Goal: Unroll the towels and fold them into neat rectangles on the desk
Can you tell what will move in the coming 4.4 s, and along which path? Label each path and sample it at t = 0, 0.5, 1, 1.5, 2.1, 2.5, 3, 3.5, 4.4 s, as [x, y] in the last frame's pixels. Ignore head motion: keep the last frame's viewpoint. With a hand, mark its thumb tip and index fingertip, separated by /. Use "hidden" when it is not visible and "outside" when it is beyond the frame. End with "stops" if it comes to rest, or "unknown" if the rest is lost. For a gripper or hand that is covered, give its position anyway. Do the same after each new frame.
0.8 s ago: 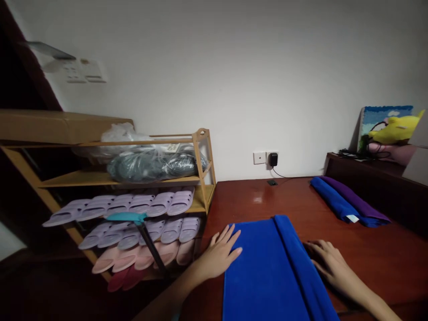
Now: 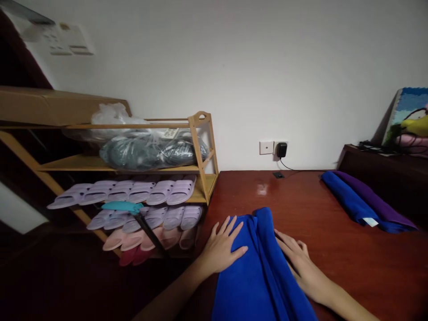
blue microfiber towel: [262, 267] [258, 280] [246, 284] [238, 282] [257, 277] [272, 272] [270, 268] [272, 267] [276, 264]
right hand: [281, 259]/[271, 234] [273, 265]/[262, 237] [270, 276]/[252, 246] [256, 266]/[243, 234] [309, 250]/[305, 226] [334, 253]/[332, 237] [340, 240]/[333, 227] [337, 234]/[332, 220] [365, 237]/[360, 227]

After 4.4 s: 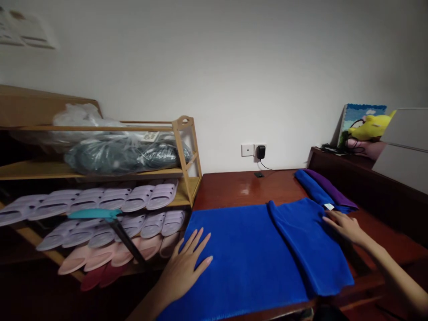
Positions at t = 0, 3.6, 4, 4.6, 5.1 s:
blue microfiber towel: [257, 254] [270, 261] [264, 258] [265, 254] [259, 255]
right hand: [324, 219]/[321, 212] [386, 282]/[383, 273] unknown

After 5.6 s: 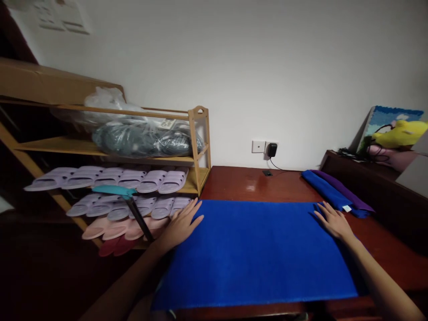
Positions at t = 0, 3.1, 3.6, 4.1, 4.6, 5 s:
blue microfiber towel: [259, 250] [269, 246] [275, 245] [273, 245] [282, 235] [276, 217]
left hand: [202, 216]/[201, 202] [272, 200]/[269, 199] [274, 199]/[272, 197] [270, 185]/[268, 185] [248, 162]/[252, 155] [238, 150]/[240, 144]

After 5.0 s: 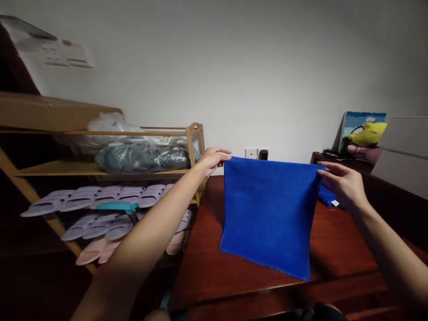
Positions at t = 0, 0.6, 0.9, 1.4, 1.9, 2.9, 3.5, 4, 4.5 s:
blue microfiber towel: [269, 214] [271, 188] [271, 186] [266, 181] [258, 177] [253, 258] [252, 251] [252, 255] [250, 252]
left hand: [232, 159]/[233, 154] [230, 150]/[230, 143] [229, 151]/[230, 145] [223, 144]/[224, 143] [213, 137]/[213, 140] [157, 188]/[169, 173] [211, 195]/[211, 199] [228, 216]/[229, 207] [230, 215]/[227, 205]
right hand: [318, 171]/[320, 163] [318, 153]/[322, 143] [320, 150]/[322, 141] [317, 146]/[315, 146] [316, 144]/[317, 152] [354, 186]/[352, 190] [282, 189]/[290, 197] [264, 205]/[267, 203] [257, 213]/[260, 202]

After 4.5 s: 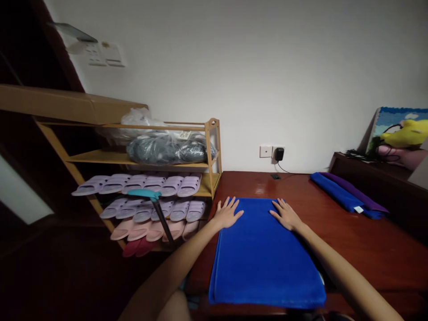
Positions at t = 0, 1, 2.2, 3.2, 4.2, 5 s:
blue microfiber towel: [262, 248] [253, 216] [252, 204] [245, 188] stops
left hand: [244, 210]/[240, 200] [244, 227]/[243, 211] [246, 228]/[247, 212] [240, 205]/[238, 195] [269, 210]/[268, 200] [267, 208]/[268, 195]

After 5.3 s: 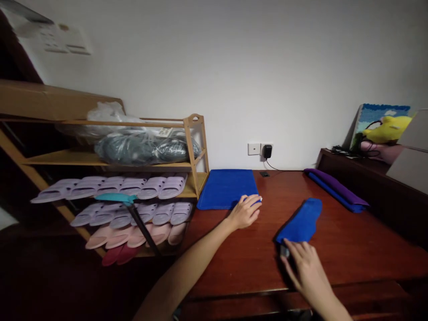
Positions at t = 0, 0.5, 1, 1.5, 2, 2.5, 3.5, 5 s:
blue microfiber towel: [300, 225] [276, 250] [246, 255] [244, 252] [257, 255] [257, 250] [262, 249] [248, 266]
left hand: [258, 211]/[262, 204] [256, 281]/[271, 254] [204, 248]/[224, 235] [235, 202]/[238, 196] [256, 204]/[259, 198] [268, 235]/[268, 217] [264, 233]/[261, 227] [189, 253]/[205, 239]
right hand: [290, 254]/[287, 236] [296, 249]/[290, 228] [294, 272]/[281, 247] [262, 291]/[265, 262] [273, 286]/[276, 265] [272, 275]/[269, 252] [282, 275]/[281, 267] [326, 286]/[319, 271]

